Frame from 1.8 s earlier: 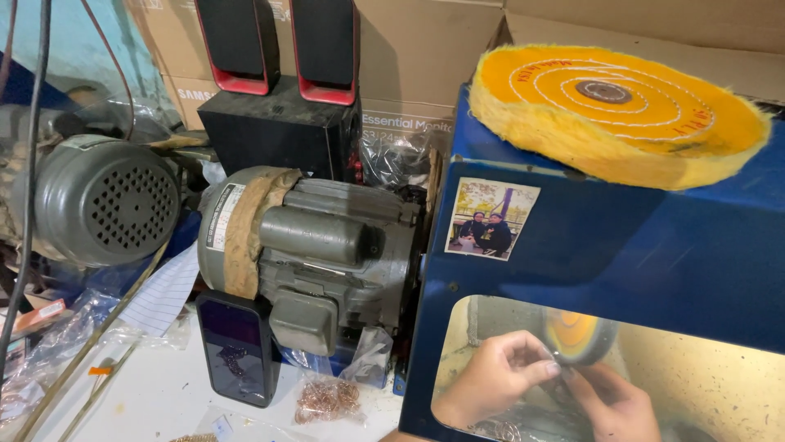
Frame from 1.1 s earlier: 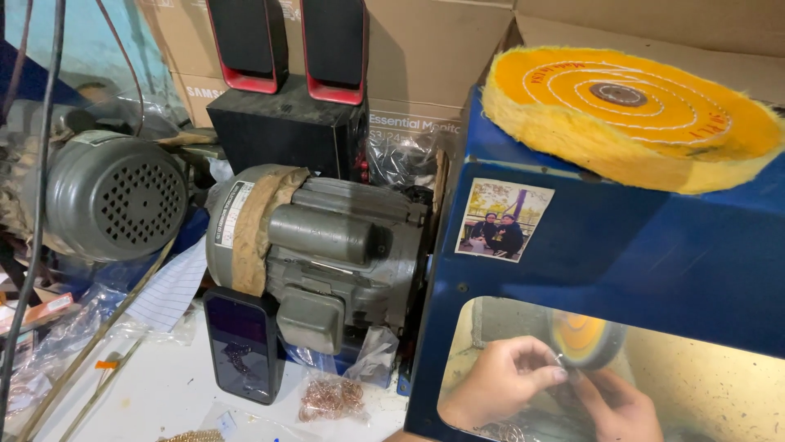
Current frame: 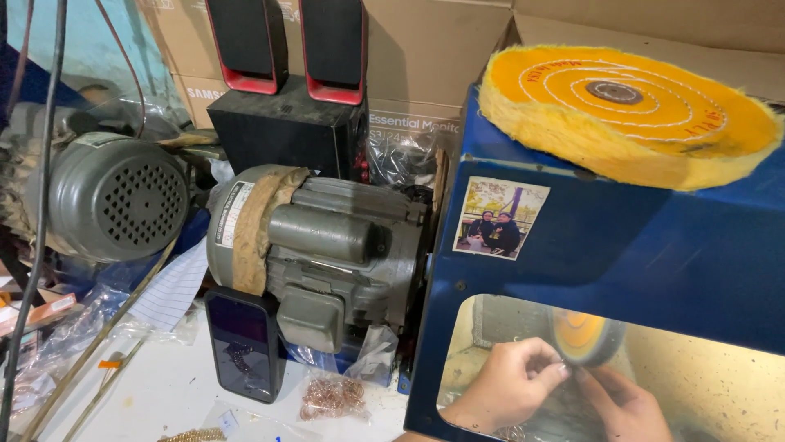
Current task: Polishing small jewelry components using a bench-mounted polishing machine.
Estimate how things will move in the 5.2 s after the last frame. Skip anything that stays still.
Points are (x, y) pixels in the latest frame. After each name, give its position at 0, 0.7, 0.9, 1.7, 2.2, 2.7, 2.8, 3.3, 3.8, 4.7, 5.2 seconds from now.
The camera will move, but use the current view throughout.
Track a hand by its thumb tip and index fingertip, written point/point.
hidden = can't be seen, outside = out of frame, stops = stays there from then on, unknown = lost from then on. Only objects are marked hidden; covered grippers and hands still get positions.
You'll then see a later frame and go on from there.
small metal ring: (568, 366) (561, 363) (565, 374) (560, 381) (563, 375) (556, 365) (557, 365) (558, 367) (566, 373) (574, 382) (567, 383)
left hand: (566, 366)/(565, 371) (562, 366)/(562, 376) (563, 373)/(557, 387) (558, 381)/(554, 378) (564, 373)/(572, 385) (554, 361)/(569, 376) (555, 363)/(569, 378) (557, 364)/(568, 381) (563, 372)/(572, 384) (569, 388)/(572, 380) (570, 389)/(566, 387)
right hand: (576, 374)/(566, 369) (569, 374)/(556, 375) (569, 391)/(566, 382) (566, 398)/(564, 392) (568, 391)/(561, 376) (564, 373)/(555, 376) (567, 374)/(555, 375) (564, 374)/(554, 370) (570, 385)/(556, 385) (571, 393)/(573, 381) (565, 403)/(568, 393)

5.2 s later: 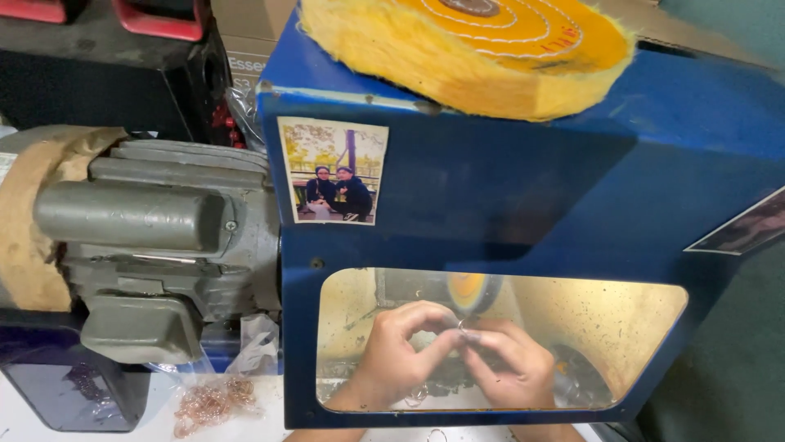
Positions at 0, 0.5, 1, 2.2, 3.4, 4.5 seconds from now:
left hand: (463, 334)/(459, 332) (458, 328)/(455, 325) (462, 330)/(456, 321) (461, 322)/(464, 325) (459, 317)/(469, 332) (462, 324)/(468, 323)
right hand: (461, 345)/(462, 336) (462, 343)/(465, 338) (466, 329)/(468, 326) (474, 336)/(472, 323) (466, 326)/(466, 324) (463, 341)/(457, 337)

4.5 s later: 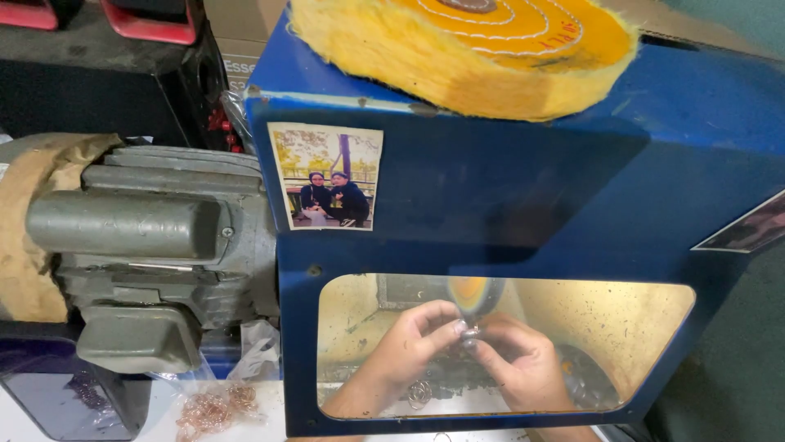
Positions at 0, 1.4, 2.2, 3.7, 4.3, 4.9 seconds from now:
small metal ring: (471, 329) (471, 332) (463, 315) (464, 328) (467, 322) (470, 322)
right hand: (468, 344)/(462, 339) (471, 343)/(468, 339) (470, 319)/(458, 321) (470, 332)/(465, 319) (474, 325)/(463, 327) (475, 321)/(457, 321)

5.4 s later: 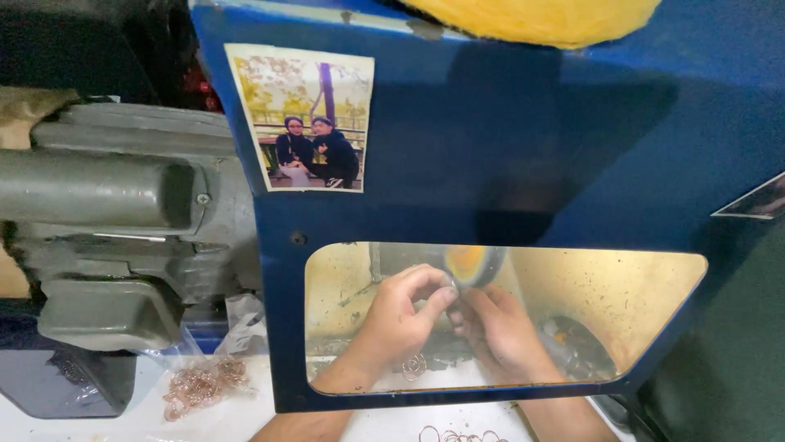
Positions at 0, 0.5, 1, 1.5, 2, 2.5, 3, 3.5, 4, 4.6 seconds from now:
small metal ring: (455, 286) (415, 272) (418, 269) (421, 270) (453, 292) (455, 287) (455, 291) (452, 285) (460, 292) (464, 298)
green polishing compound bar: hidden (434, 304) (462, 296) (466, 297) hidden hidden hidden hidden hidden hidden
left hand: (453, 289)/(458, 294) (413, 279)/(418, 280) (414, 275)/(419, 273) (417, 275)/(419, 275) (451, 294)/(447, 306) (451, 286)/(460, 293) (452, 291)/(457, 302) (451, 288)/(458, 295) (455, 296)/(456, 307) (460, 305)/(459, 312)
right hand: (458, 284)/(451, 306) (450, 321)/(436, 276) (452, 302)/(454, 278) (455, 306)/(462, 276) (464, 299)/(448, 296) (465, 292)/(454, 301) (468, 299)/(453, 303) (466, 291)/(452, 302) (468, 293)/(451, 299) (466, 301)/(449, 298)

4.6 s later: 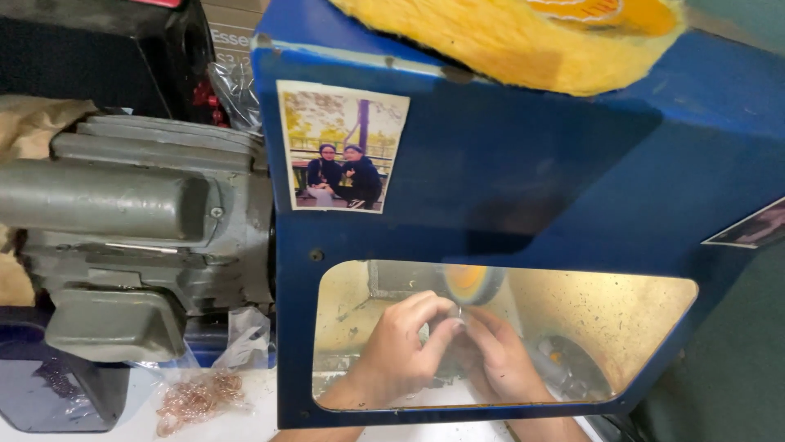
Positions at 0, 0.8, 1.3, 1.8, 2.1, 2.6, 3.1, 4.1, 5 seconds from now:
small metal ring: (460, 314) (465, 321) (455, 310) (448, 303) (452, 305) (450, 316) (449, 304) (453, 305) (447, 300)
left hand: (457, 322)/(455, 328) (465, 331)/(464, 329) (451, 312)/(457, 322) (446, 308)/(446, 320) (453, 306)/(452, 315) (450, 324)/(444, 322) (454, 315)/(445, 320) (451, 307)/(453, 312) (449, 308)/(447, 314)
right hand: (461, 318)/(445, 314) (464, 322)/(448, 334) (464, 310)/(450, 314) (454, 313)/(447, 312) (461, 315)/(447, 309) (460, 323)/(454, 309) (457, 310)/(446, 311) stops

